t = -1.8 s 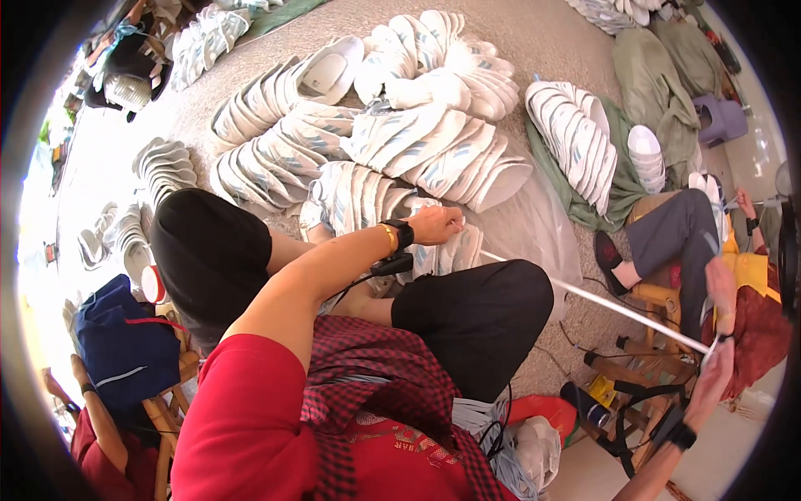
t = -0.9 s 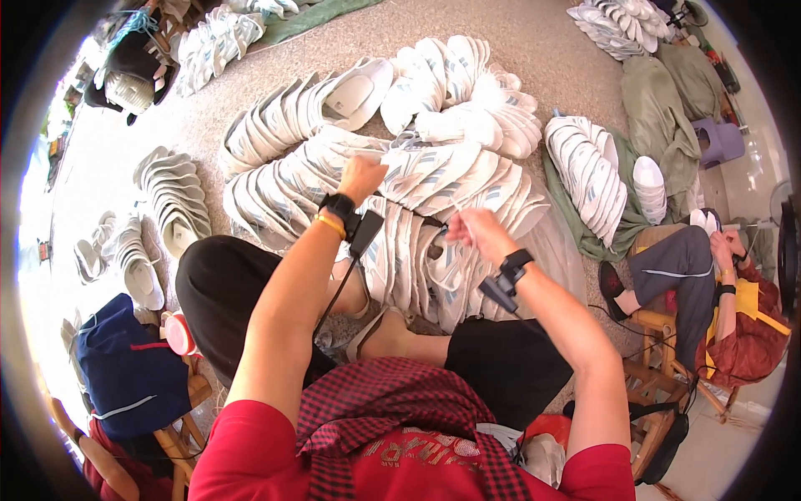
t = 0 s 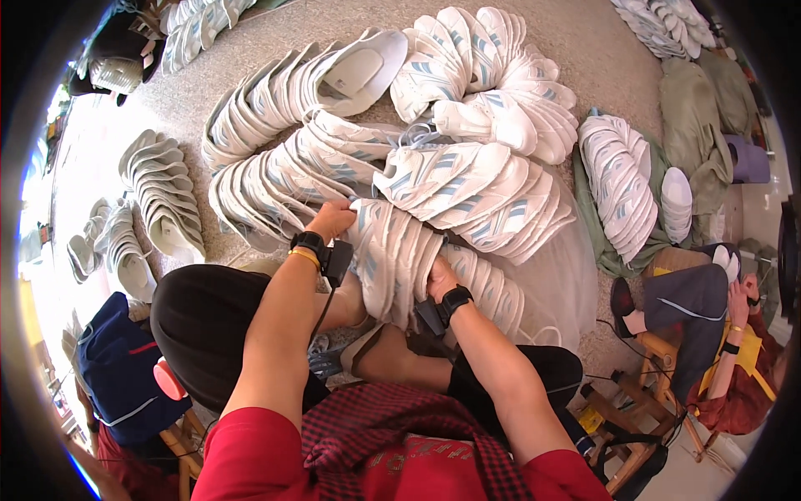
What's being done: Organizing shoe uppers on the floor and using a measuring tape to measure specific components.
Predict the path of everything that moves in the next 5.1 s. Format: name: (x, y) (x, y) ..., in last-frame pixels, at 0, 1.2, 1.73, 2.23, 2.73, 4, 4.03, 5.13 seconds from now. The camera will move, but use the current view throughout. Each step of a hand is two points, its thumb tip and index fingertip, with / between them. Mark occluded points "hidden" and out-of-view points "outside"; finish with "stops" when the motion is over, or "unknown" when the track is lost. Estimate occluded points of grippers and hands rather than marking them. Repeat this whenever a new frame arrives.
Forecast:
stack of white shoe uppers: (413, 266) (410, 272) (408, 258) (453, 273) (430, 288) stops
flat white string: (541, 336) (541, 336) (483, 285) (421, 232) (460, 187) (537, 326) (537, 326) (500, 200)
left hand: (353, 216)/(356, 219) (355, 228)/(362, 226) (338, 152)/(333, 153) (420, 255)/(418, 255) (466, 151)/(466, 156) (365, 170)/(363, 167) (364, 170)/(362, 167) (483, 234)/(503, 229)
right hand: (421, 246)/(411, 243) (398, 252)/(386, 252) (407, 237)/(400, 234) (395, 242)/(395, 235) (471, 221)/(469, 225) (406, 181)/(403, 171) (406, 181)/(404, 171) (552, 231)/(535, 223)

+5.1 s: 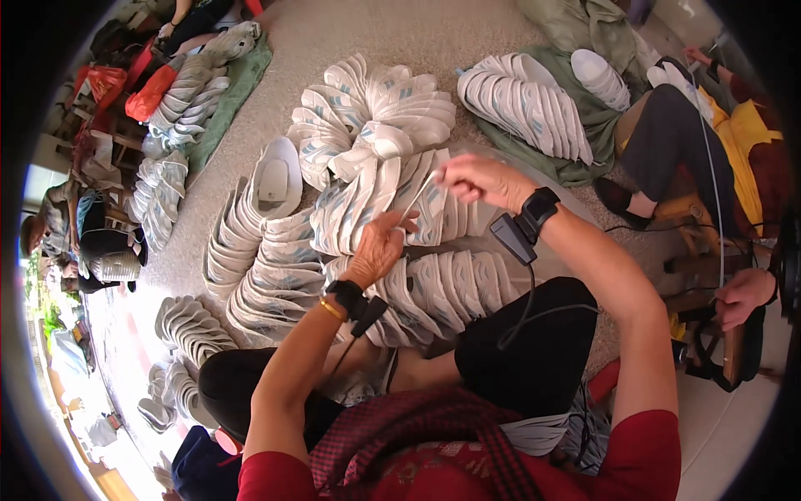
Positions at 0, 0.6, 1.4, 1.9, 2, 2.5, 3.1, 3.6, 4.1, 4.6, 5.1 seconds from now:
stack of white shoe uppers: (398, 200) (406, 197) (428, 193) (406, 203) (405, 205) (412, 207) (417, 228) (424, 237) (418, 236) (426, 230) (419, 236)
flat white string: (419, 198) (407, 231) (399, 231) (394, 231) hidden hidden hidden hidden hidden hidden hidden
left hand: (400, 231)/(415, 217) (395, 239)/(397, 242) (378, 228)/(385, 233) (375, 241)/(379, 243) (368, 243)/(372, 240) (374, 253)/(372, 236) (393, 260)/(399, 250) (400, 285)/(403, 274) (389, 280)/(393, 270) (399, 278)/(399, 270) (407, 273)/(410, 268)
right hand: (445, 189)/(431, 194) (402, 227)/(410, 237) (395, 221)/(398, 212) (448, 200)/(449, 214) (494, 187)/(500, 198) (459, 196)/(447, 200) (461, 218)/(453, 225) (452, 223)/(445, 231) stops

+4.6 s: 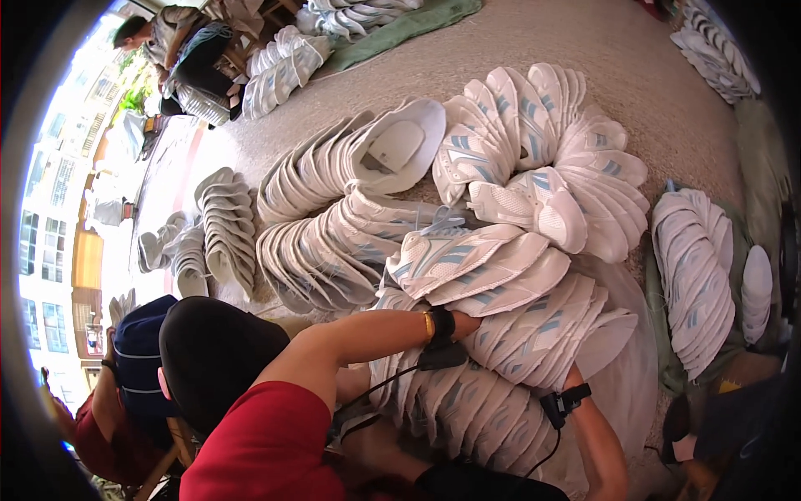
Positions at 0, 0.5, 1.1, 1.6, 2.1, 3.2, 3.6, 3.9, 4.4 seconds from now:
stack of white shoe uppers: (513, 304) (505, 304) (509, 301) (521, 309) (504, 301) (528, 311) (546, 331) stops
flat white string: hidden hidden hidden hidden hidden hidden (653, 379) (563, 384) (562, 404)
left hand: (452, 331)/(458, 321) (463, 333)/(469, 328) (468, 304)/(475, 302) (487, 309)/(487, 297) (435, 276)/(419, 244) (543, 338)/(573, 310) (624, 401)/(628, 388) (580, 375)/(569, 377) (561, 405)/(552, 403)
right hand: (539, 336)/(526, 333) (541, 337)/(528, 333) (552, 329)/(539, 322) (546, 337)/(534, 329) (529, 331)/(516, 323) (563, 345)/(552, 347) (679, 384)/(668, 371) (554, 432)/(544, 416) (497, 406)/(498, 389)

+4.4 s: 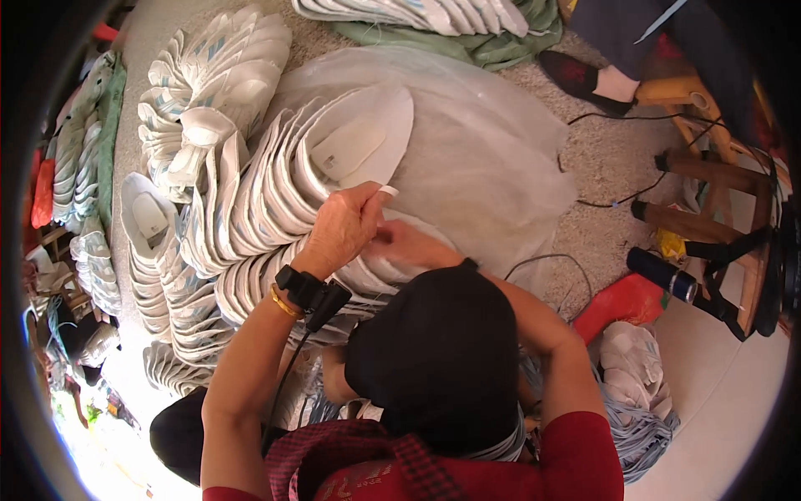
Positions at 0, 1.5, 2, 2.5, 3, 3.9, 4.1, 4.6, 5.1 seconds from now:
flat white string: (387, 192) (359, 219) (356, 222) (339, 213) (375, 208) (404, 180) (411, 182) (441, 194) (432, 186)
left hand: (381, 195)/(383, 202) (377, 202)/(378, 205) (372, 199)/(377, 192) (318, 192)/(329, 227) (254, 176)/(274, 196) (385, 196)/(378, 190) (375, 194)/(374, 189) (365, 194)/(377, 187) (361, 192)/(376, 174)
right hand: (359, 255)/(359, 242) (409, 179)/(399, 179) (398, 197)/(391, 197) (395, 160)/(408, 187) (427, 176)/(441, 195) (425, 136)/(422, 161) (433, 152)/(427, 171) (496, 171)/(492, 163) (377, 185)/(371, 177)

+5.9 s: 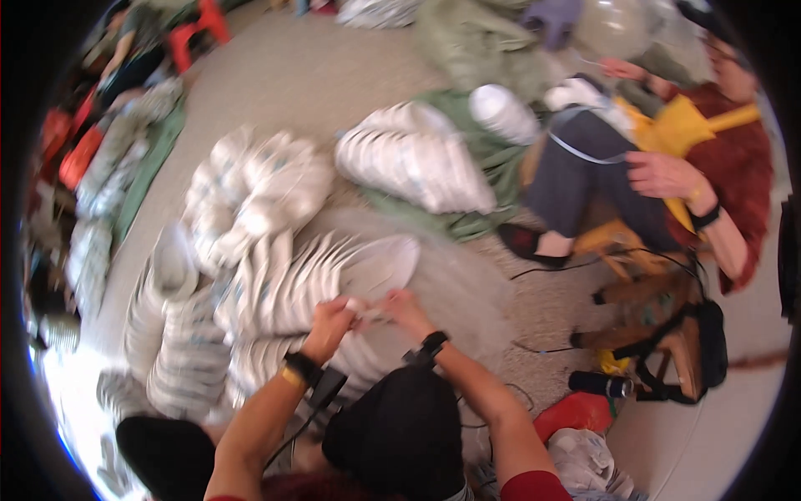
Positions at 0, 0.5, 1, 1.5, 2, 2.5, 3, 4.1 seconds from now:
stack of white shoe uppers: (350, 363) (350, 363) (338, 362) (243, 313) (191, 360) (207, 362) (239, 406) (212, 346)
stack of white shoe uppers: (310, 282) (310, 282) (301, 286) (136, 197) (130, 301) (141, 298) (152, 304) (145, 295)
fanned bundle of white shoe uppers: (257, 194) (257, 194) (257, 194) (257, 194) (257, 194) (257, 194) (264, 200) (227, 132)
flat white string: (372, 313) (310, 324) hidden hidden hidden hidden hidden hidden
left hand: (355, 300)/(366, 311) (270, 320)/(265, 333) (261, 347)/(250, 350) (139, 336)/(139, 321) (127, 378)/(123, 386) (127, 386)/(131, 389) (141, 428)/(138, 421) (132, 384)/(133, 384)
right hand: (380, 302)/(383, 301) (365, 311)/(367, 306) (356, 316)/(347, 299) (187, 215)/(191, 183) (148, 311)/(149, 296) (270, 168)/(267, 165) (281, 151)/(275, 152) (258, 33)/(263, 14)

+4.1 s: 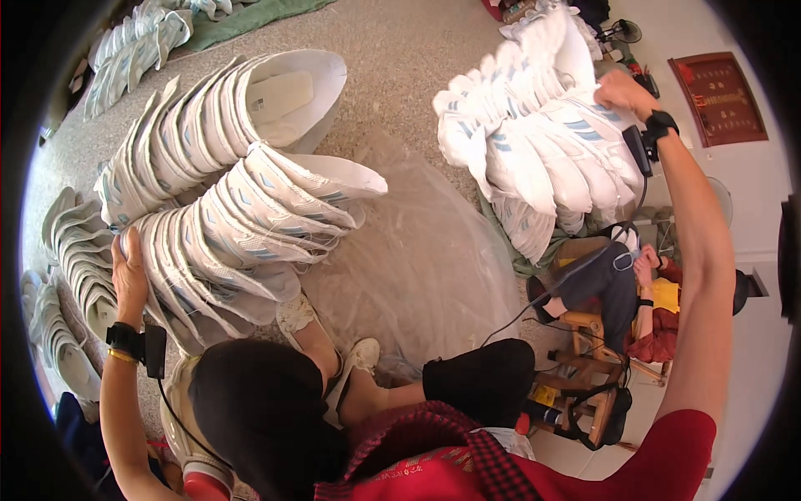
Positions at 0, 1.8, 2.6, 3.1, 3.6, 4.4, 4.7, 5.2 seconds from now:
stack of white shoe uppers: (238, 232) (256, 215) (225, 205) stops
stack of white shoe uppers: (213, 132) (206, 115) (199, 107) stops
fanned bundle of white shoe uppers: (536, 132) (408, 176) (415, 176) (449, 183) (399, 215) (420, 245) (410, 261) (410, 261)
left hand: (129, 236)/(119, 233) (289, 186)/(312, 122) (363, 210)/(372, 168) (456, 230)/(455, 222) (351, 284)/(368, 268) (357, 261)/(359, 250) (475, 293)/(460, 228) unknown
right hand: (598, 108)/(608, 102) (363, 202)/(366, 215) (404, 226)/(413, 212) (458, 213)/(440, 201) (382, 252)/(374, 252) (539, 260)/(531, 257) (596, 261)/(585, 247) (627, 323)/(626, 300)

